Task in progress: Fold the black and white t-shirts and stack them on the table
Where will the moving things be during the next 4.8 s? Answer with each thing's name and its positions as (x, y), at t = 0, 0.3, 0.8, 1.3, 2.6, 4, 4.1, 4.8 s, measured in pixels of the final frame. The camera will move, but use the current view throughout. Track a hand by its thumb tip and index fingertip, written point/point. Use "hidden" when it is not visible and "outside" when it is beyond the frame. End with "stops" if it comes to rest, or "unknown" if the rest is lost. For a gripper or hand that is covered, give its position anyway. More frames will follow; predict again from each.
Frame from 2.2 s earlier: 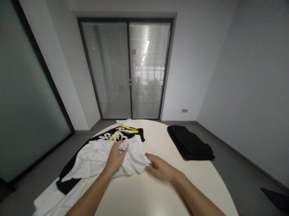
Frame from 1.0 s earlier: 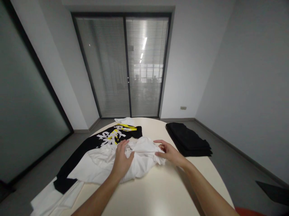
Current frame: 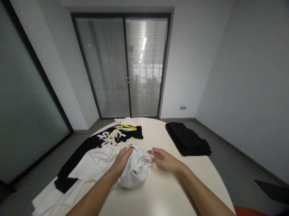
plain white t-shirt: (117, 166) (125, 165) (129, 167) (137, 174) (139, 172) (141, 153) (141, 153) (137, 152)
left hand: (134, 147)/(136, 149) (132, 148)/(130, 150) (145, 168)/(147, 157) (142, 150)/(145, 148) (129, 137)/(130, 135) (123, 146)/(123, 139) (128, 148)/(128, 140) (124, 140)/(119, 131)
right hand: (151, 159)/(152, 159) (159, 144)/(160, 144) (159, 154)/(156, 138) (162, 174)/(159, 168) (163, 173)/(159, 166) (169, 137)/(170, 130) (169, 137)/(169, 130) (160, 147)/(161, 138)

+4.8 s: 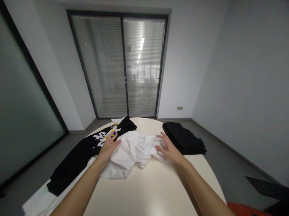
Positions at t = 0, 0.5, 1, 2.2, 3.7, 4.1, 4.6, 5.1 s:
plain white t-shirt: (135, 152) (138, 153) (135, 151) (139, 145) (139, 146) (140, 147) stops
left hand: (121, 140)/(117, 131) (125, 148)/(127, 146) (119, 142)/(116, 139) (111, 135)/(111, 137) (122, 141)/(122, 141) (122, 144)/(121, 137) (119, 143)/(120, 144) (128, 155)/(128, 148)
right hand: (158, 146)/(158, 138) (161, 149)/(159, 146) (164, 142)/(163, 141) (169, 134)/(168, 135) (161, 138)/(161, 137) (154, 149)/(152, 144) (155, 142)/(155, 142) (151, 151)/(148, 145)

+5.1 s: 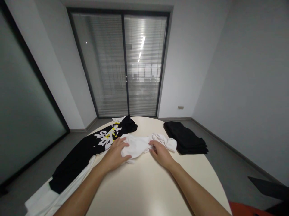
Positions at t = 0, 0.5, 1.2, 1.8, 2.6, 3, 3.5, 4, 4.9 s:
plain white t-shirt: (141, 146) (136, 147) (142, 149) (142, 148) (143, 151) (145, 150) (145, 149) (144, 148) (147, 150)
left hand: (129, 154)/(129, 147) (122, 139)/(122, 141) (130, 161)/(131, 158) (131, 144)/(128, 150) (129, 148)/(129, 142) (136, 162)/(141, 149) (143, 161)/(144, 156) (141, 154)/(141, 155) (133, 152)/(133, 152)
right hand: (152, 150)/(149, 144) (162, 136)/(161, 136) (154, 151)/(151, 146) (154, 149)/(152, 144) (157, 142)/(155, 141) (154, 161)/(150, 148) (149, 148)/(151, 149) (146, 158)/(144, 152) (172, 132)/(173, 131)

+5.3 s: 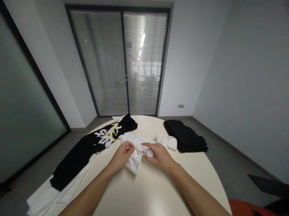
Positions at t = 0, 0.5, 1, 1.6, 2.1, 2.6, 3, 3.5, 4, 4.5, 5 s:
plain white t-shirt: (144, 148) (147, 147) (147, 147) (147, 148) (145, 148) (144, 142) (144, 143) (146, 158) (146, 156) (147, 183) (148, 179)
left hand: (137, 148)/(134, 148) (144, 166)/(147, 155) (143, 162)/(145, 160) (137, 152)/(142, 152) (117, 135)/(116, 137) (109, 132)/(108, 132) (108, 131)/(107, 130) (111, 158)/(112, 159) (103, 153)/(106, 157) outside outside/(131, 207)
right hand: (144, 155)/(142, 145) (153, 141)/(152, 143) (152, 140)/(153, 144) (154, 139)/(155, 142) (175, 133)/(172, 131) (184, 128)/(185, 125) (185, 128)/(185, 126) (188, 146)/(182, 142) (198, 149)/(193, 150) outside (171, 162)/(171, 156)

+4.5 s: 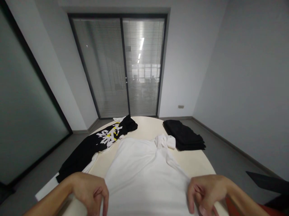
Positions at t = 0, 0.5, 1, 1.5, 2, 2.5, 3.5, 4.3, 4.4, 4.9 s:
plain white t-shirt: (146, 178) (148, 176) (147, 178) (146, 178) (145, 172) (145, 173) (145, 168) (143, 164) (143, 164) (144, 166)
left hand: outside (127, 213)/(131, 200) (139, 155)/(140, 151) (133, 148)/(131, 145) (129, 140)/(128, 144) (132, 153)/(130, 149) (125, 134)/(125, 135) (120, 132)/(112, 120) (119, 134)/(112, 123) (129, 141)/(130, 134)
right hand: outside/(191, 215) (169, 159)/(169, 154) (162, 138)/(163, 138) (162, 149)/(161, 146) (161, 139)/(165, 141) (161, 145)/(160, 139) (167, 134)/(164, 133) (168, 121)/(170, 128) (168, 122)/(168, 129) (166, 126)/(165, 130)

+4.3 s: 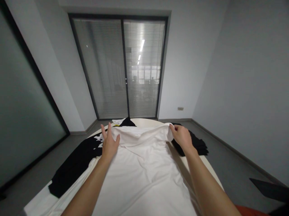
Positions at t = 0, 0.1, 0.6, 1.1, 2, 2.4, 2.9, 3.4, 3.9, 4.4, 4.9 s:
left hand: (119, 135)/(111, 123) (118, 138)/(111, 126) (128, 145)/(130, 138) (131, 137)/(133, 137) (142, 147)/(139, 139) (139, 151)/(136, 143) (134, 150)/(132, 144) (139, 158)/(141, 150) outside (172, 191)/(175, 173) (163, 174)/(165, 164)
right hand: (170, 125)/(171, 133) (170, 126)/(169, 133) (167, 130)/(167, 134) (166, 129)/(168, 137) (163, 140)/(164, 139) (168, 129)/(168, 128) (173, 132)/(172, 124) (172, 137)/(163, 133) (172, 135)/(165, 134) (169, 136)/(169, 134) (177, 135)/(177, 130)

